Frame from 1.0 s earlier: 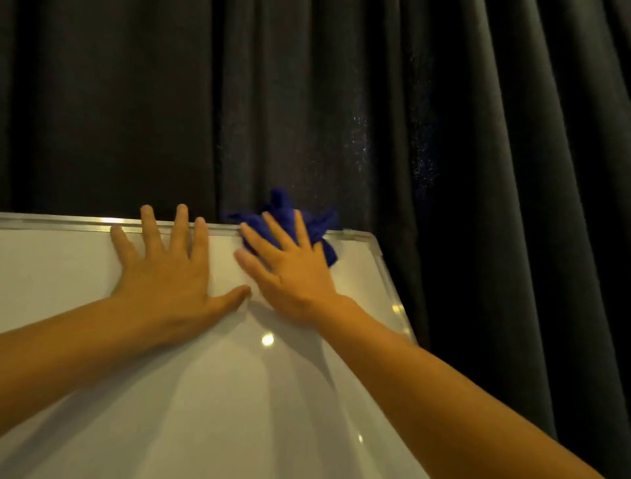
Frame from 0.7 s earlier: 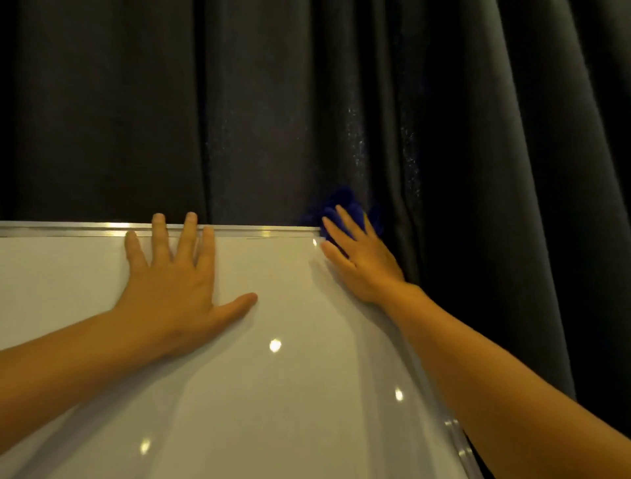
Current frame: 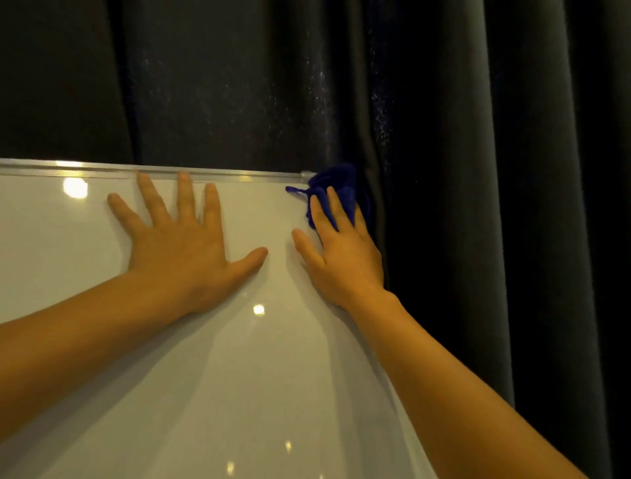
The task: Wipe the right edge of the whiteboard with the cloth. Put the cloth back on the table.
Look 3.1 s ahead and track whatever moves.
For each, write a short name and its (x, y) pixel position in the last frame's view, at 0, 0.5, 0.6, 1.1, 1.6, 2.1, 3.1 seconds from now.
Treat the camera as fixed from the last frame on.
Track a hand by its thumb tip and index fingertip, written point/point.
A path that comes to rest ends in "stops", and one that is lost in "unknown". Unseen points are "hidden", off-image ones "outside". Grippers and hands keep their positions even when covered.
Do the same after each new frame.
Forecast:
blue cloth: (335, 198) (440, 473) outside hidden hidden hidden outside
left hand: (263, 247)/(206, 179) (326, 340)/(274, 260) (338, 400)/(287, 311) unknown
right hand: (300, 232)/(319, 193) outside/(412, 448) outside unknown

